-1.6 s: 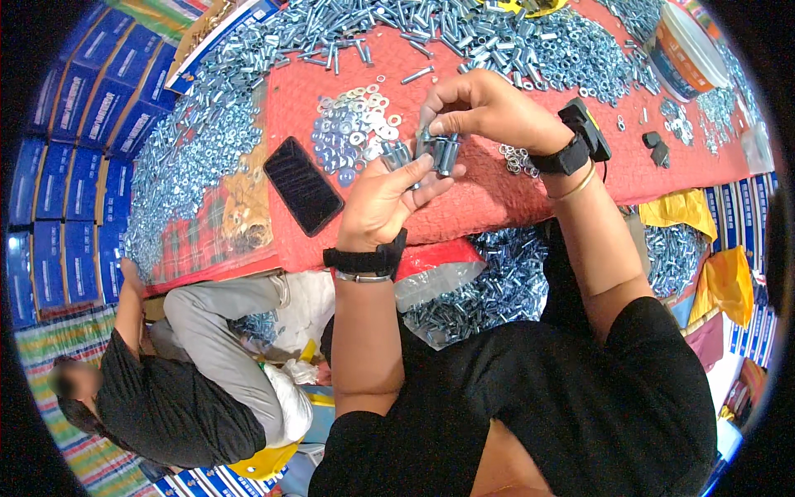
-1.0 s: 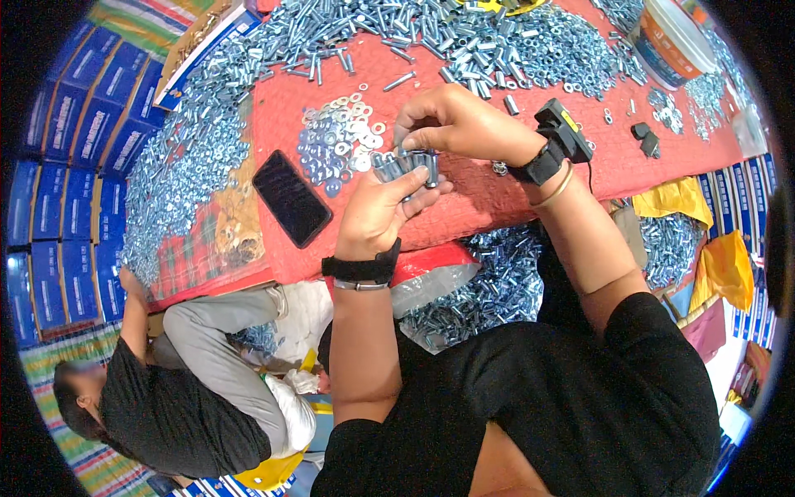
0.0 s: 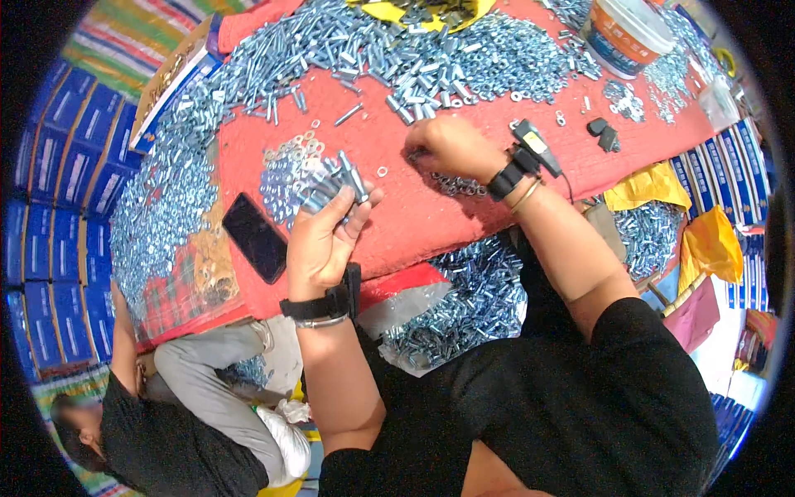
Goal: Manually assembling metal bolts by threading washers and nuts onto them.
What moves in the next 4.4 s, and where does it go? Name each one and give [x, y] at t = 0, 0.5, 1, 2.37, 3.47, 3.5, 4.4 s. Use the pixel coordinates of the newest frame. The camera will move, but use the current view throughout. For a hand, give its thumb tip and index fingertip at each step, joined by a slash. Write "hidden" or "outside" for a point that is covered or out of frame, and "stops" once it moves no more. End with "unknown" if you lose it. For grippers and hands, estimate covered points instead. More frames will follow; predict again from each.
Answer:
bunch of silver sleeve bolts: [335, 184] [344, 190] [340, 193] [369, 177] [388, 182] [387, 183] [378, 179]
left hand: [342, 190]/[353, 182] [356, 193]/[358, 183] [355, 193]/[353, 183] [387, 186]/[384, 177] [402, 195]/[400, 186] stops
right hand: [424, 160]/[417, 156] [415, 172]/[411, 167] [414, 176]/[407, 171] [425, 148]/[423, 140] [425, 166]/[412, 160] [425, 166]/[411, 160] [410, 161]/[399, 155]

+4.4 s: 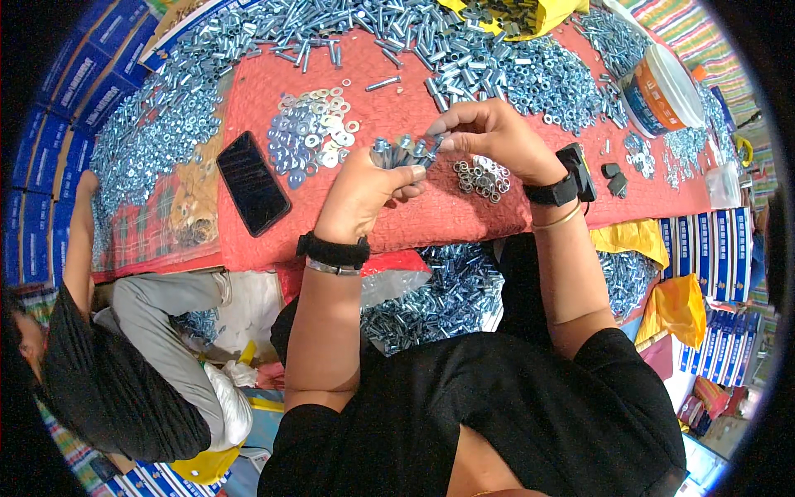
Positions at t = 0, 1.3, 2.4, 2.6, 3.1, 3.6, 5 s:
bunch of silver sleeve bolts: [402, 153] [398, 154] [396, 153] [397, 154] [396, 153] [407, 168] [346, 140]
single silver sleeve bolt: hidden hidden hidden hidden hidden [443, 179] [492, 209]
left hand: [421, 169]/[416, 166] [414, 167]/[412, 164] [412, 167]/[410, 166] [412, 166]/[410, 167] [412, 167]/[410, 167] [423, 182]/[423, 178] [369, 136]/[372, 135]
right hand: [443, 145]/[432, 136] [451, 109]/[440, 142] [455, 99]/[442, 146] [456, 103]/[445, 148] [457, 100]/[445, 150] [480, 81]/[472, 126] [429, 138]/[429, 127]

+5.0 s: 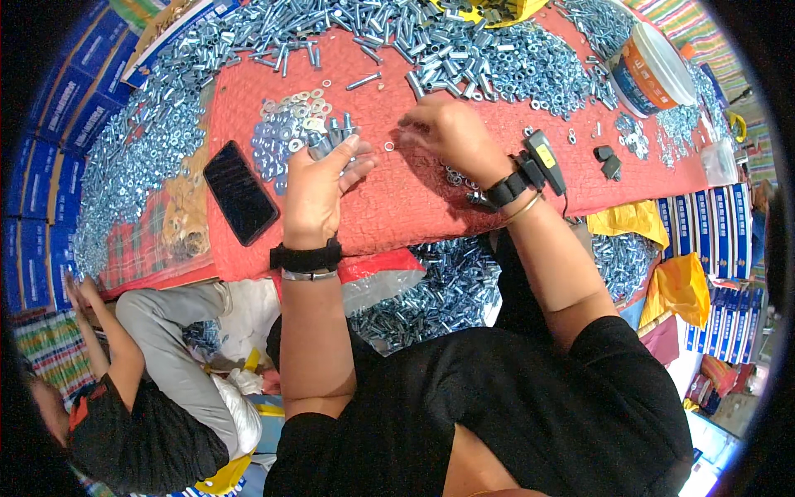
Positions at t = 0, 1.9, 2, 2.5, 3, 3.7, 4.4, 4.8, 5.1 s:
bunch of silver sleeve bolts: [328, 142] [367, 147] [370, 144] [358, 145] [354, 144] [375, 150] [391, 155] [404, 156] [403, 152]
left hand: [352, 136]/[354, 135] [388, 152]/[390, 149] [388, 153]/[392, 152] [377, 149]/[385, 148] [372, 147]/[378, 147] [395, 159]/[399, 156] [408, 166]/[409, 165] [420, 168]/[422, 165] [418, 165]/[420, 166]
right hand: [413, 132]/[413, 122] [404, 135]/[399, 126] [418, 119]/[412, 111] [473, 175]/[474, 161] [484, 204]/[475, 185] [480, 149]/[473, 137] [469, 138]/[472, 128] [444, 144]/[447, 139] [465, 113]/[467, 112]

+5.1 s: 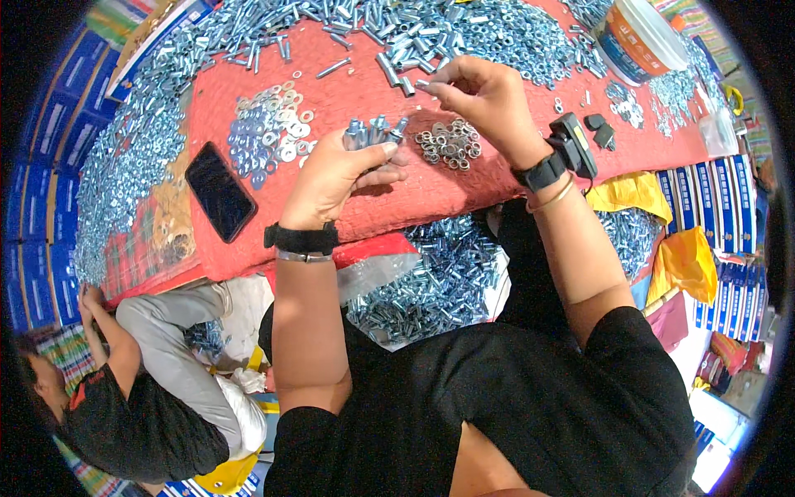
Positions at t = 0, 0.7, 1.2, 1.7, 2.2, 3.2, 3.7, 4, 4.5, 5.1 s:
right hand: [433, 87]/[436, 86] [508, 105]/[508, 97] [511, 89]/[516, 82] [508, 97]/[517, 92] [425, 123]/[418, 116] [410, 140]/[396, 129] [404, 122]/[392, 113] [413, 127]/[402, 117] [408, 141]/[395, 127] [436, 119]/[429, 109]

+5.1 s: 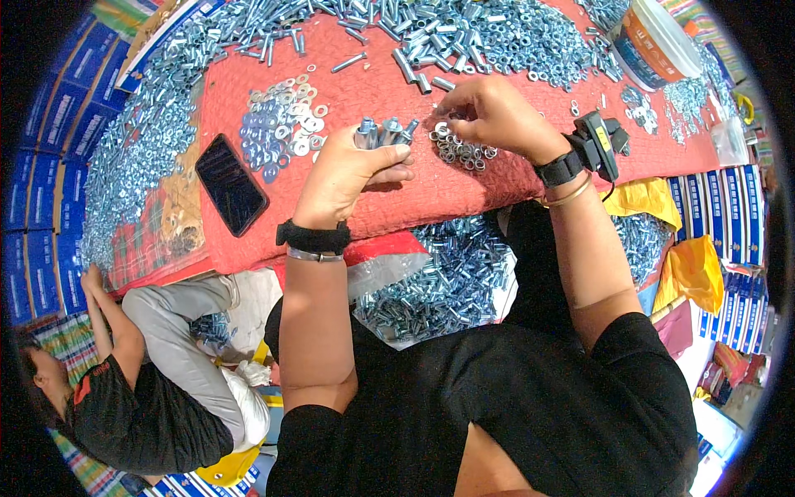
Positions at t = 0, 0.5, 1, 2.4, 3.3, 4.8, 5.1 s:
right hand: [453, 118]/[446, 107] [426, 126]/[414, 116] [416, 135]/[417, 132] [411, 135]/[414, 131] [416, 127]/[408, 116] [421, 98]/[421, 135] [425, 91]/[420, 132]

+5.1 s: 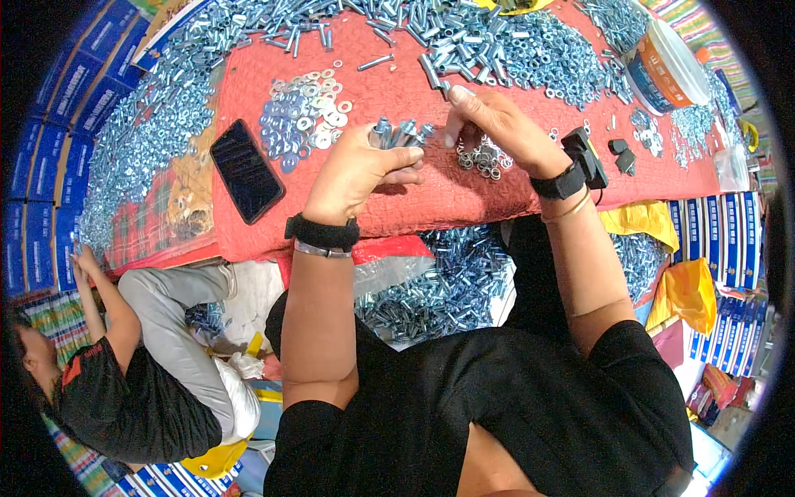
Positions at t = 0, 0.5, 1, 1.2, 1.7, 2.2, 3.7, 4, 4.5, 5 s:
bunch of silver sleeve bolts: [400, 134] [395, 134] [400, 138] [400, 136] [396, 139] [385, 147] [361, 123] [365, 123] [369, 120] [378, 126]
left hand: [415, 150]/[410, 145] [412, 150]/[409, 147] [417, 155]/[415, 152] [416, 151]/[414, 151] [413, 153]/[413, 153] [406, 160]/[411, 154] [386, 124]/[391, 121] [392, 130]/[395, 127] [389, 121]/[395, 122] [398, 127]/[403, 127]
right hand: [456, 98]/[444, 137] [454, 94]/[431, 119] [431, 139]/[440, 137] [434, 122]/[441, 134] [431, 133]/[430, 132] [423, 144]/[424, 141] [559, 114]/[562, 109] [555, 104]/[556, 99] [555, 130]/[552, 123] [548, 116]/[553, 111]

